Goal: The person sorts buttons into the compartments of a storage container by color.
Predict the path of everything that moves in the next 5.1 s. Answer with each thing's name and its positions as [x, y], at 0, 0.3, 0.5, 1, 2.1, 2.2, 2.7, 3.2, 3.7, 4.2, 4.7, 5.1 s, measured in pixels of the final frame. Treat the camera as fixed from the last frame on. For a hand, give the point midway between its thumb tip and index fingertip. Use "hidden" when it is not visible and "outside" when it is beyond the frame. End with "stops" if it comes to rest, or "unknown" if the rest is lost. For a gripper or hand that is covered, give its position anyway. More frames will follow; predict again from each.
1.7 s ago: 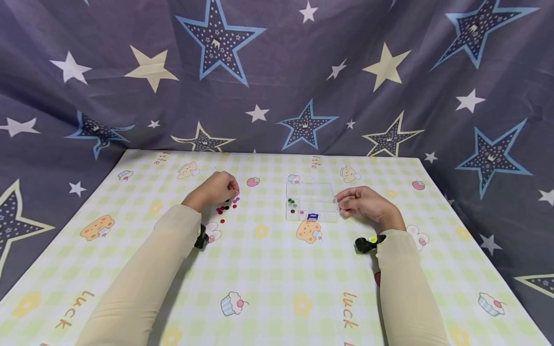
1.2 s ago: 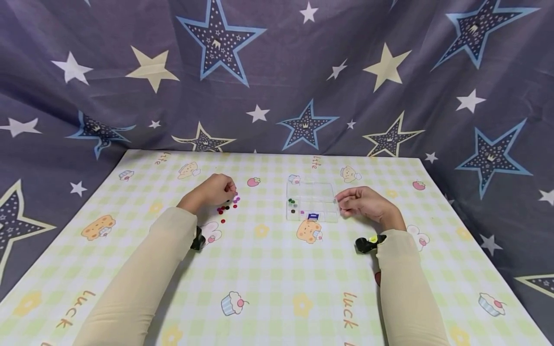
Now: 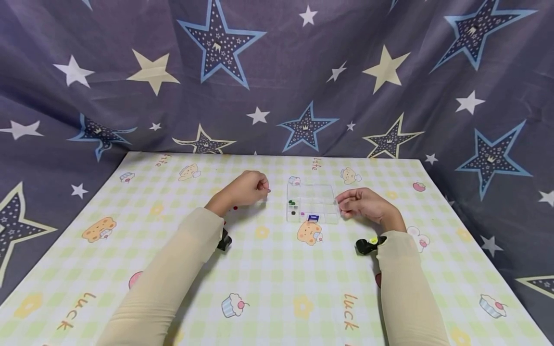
pink-purple button: [269, 191] [281, 192] [288, 194] [304, 203] [306, 213] stops
left hand: [260, 191] [271, 192] [278, 194] [293, 203] [280, 202] [277, 201] [252, 199] [228, 196] [228, 202] [229, 204] [227, 205] [232, 202]

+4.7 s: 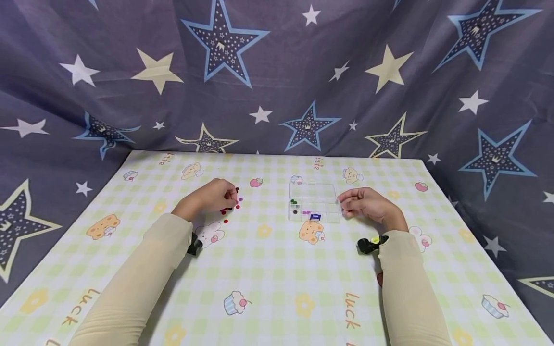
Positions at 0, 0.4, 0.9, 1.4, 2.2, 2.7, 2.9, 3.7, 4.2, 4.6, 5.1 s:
pink-purple button: [238, 202] [240, 201] [255, 198] [271, 198] [299, 204] [306, 207] [307, 214] stops
left hand: [229, 203] [234, 201] [247, 198] [263, 198] [289, 205] [296, 206] [291, 204] [243, 195] [234, 197] stops

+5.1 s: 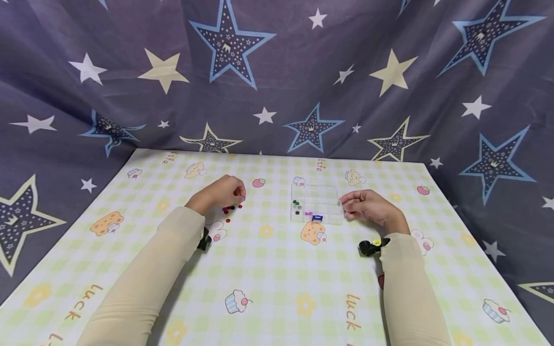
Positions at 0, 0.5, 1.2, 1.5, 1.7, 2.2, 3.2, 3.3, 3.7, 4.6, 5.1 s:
pink-purple button: [243, 200] [241, 200] [268, 198] [286, 199] [295, 203] [310, 207] [308, 213] stops
left hand: [237, 199] [234, 200] [259, 198] [276, 199] [284, 201] [299, 206] [272, 200] [266, 200] [242, 200] [218, 206] [219, 208]

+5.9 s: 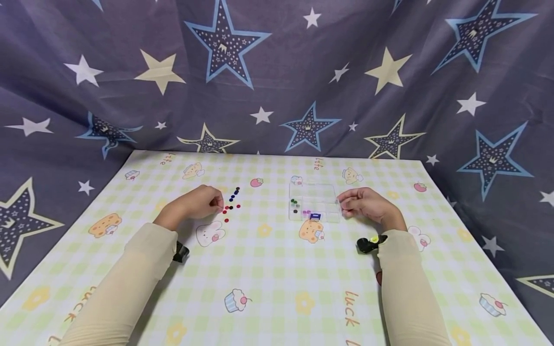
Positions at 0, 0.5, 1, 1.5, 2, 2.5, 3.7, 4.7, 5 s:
pink-purple button: [222, 208] [218, 209] [223, 207] [246, 203] [270, 201] [290, 202] [305, 211] stops
left hand: [215, 209] [211, 210] [215, 208] [238, 203] [261, 201] [281, 202] [291, 197] [233, 181] [228, 187]

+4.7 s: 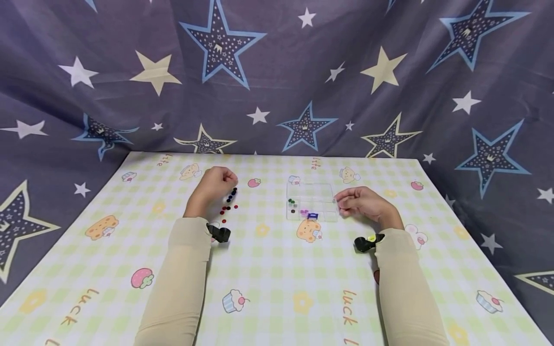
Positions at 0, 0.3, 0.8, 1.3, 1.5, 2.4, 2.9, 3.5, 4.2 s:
dark blue button: [234, 192] [234, 192] [234, 192] [233, 193] [233, 193] [234, 193] [247, 184] [271, 183] [294, 193]
left hand: [230, 181] [226, 188] [224, 193] [225, 194] [225, 194] [225, 195] [238, 185] [261, 184] [281, 193]

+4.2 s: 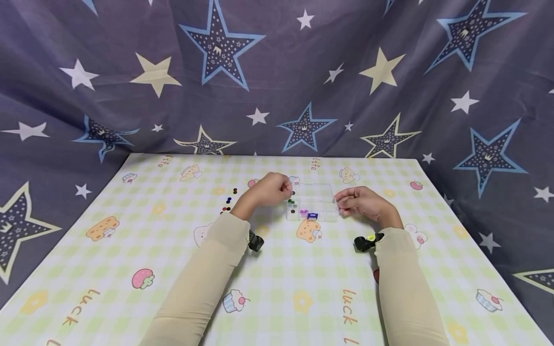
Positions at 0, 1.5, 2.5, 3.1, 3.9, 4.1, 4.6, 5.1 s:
dark blue button: [293, 193] [306, 201] stops
left hand: [281, 193] [268, 192] [220, 196] [222, 200] stops

